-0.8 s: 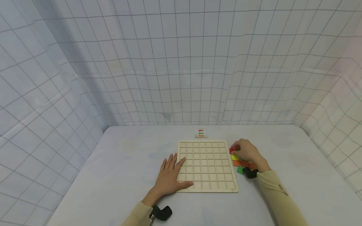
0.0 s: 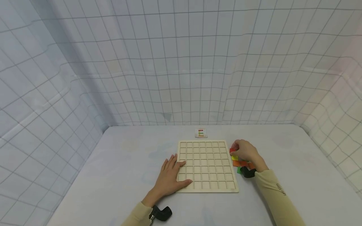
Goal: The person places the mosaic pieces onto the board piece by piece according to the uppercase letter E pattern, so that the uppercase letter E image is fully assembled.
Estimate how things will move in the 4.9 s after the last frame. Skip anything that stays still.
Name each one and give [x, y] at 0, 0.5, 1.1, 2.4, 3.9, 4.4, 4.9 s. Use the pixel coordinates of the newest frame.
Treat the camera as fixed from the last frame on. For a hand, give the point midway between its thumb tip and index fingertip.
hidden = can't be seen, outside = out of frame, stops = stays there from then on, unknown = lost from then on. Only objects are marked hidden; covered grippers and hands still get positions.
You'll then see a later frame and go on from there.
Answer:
red square mosaic tile: [232, 150] [232, 150] [232, 149] [199, 149] [196, 150] stops
right hand: [226, 152] [225, 152] [224, 151] [194, 147] [195, 150] [219, 145] [231, 146]

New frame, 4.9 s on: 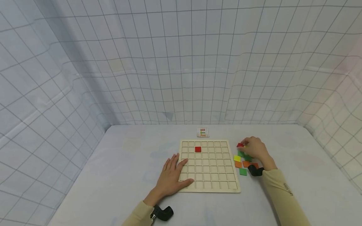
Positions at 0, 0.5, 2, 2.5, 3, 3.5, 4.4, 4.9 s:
red square mosaic tile: [240, 145] [240, 146] [219, 147] [206, 150] stops
right hand: [234, 146] [234, 146] [213, 147] [201, 149] [200, 148] [200, 149] [204, 156] [222, 156]

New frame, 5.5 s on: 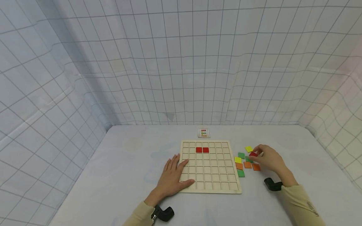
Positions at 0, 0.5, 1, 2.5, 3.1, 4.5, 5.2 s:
red square mosaic tile: [253, 154] [253, 154] [257, 155] [234, 152] [214, 150] stops
right hand: [245, 156] [248, 157] [252, 158] [229, 153] [209, 150] [209, 151] [217, 155]

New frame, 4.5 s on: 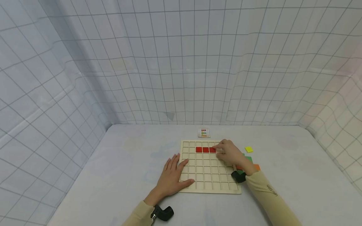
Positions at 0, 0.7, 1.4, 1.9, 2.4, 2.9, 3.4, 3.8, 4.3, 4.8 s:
yellow square mosaic tile: [249, 149] [249, 149] [250, 150] [249, 151] [251, 151] [253, 151] [253, 150] [241, 149] [209, 156] [199, 155]
right hand: [209, 151] [216, 155] [238, 151] [241, 151] [245, 153] [247, 153] [247, 151] [235, 151] [206, 155] [195, 154]

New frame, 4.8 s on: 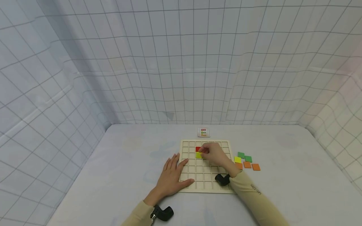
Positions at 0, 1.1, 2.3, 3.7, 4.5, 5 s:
green square mosaic tile: [241, 154] [241, 154] [241, 155] [241, 152] [231, 149] [209, 159]
right hand: [195, 154] [195, 157] [232, 153] [234, 153] [226, 151] [205, 159]

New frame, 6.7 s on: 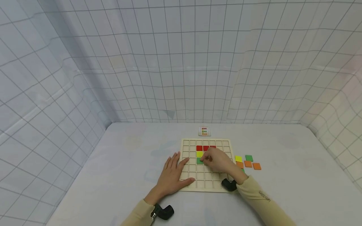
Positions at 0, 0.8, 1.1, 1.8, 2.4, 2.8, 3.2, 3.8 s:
green square mosaic tile: [241, 173] [241, 173] [241, 172] [243, 173] [243, 174] [242, 171] [230, 164] [209, 161]
right hand: [197, 162] [228, 168] [233, 171] [237, 174] [237, 174] [236, 171] [224, 165] [204, 162]

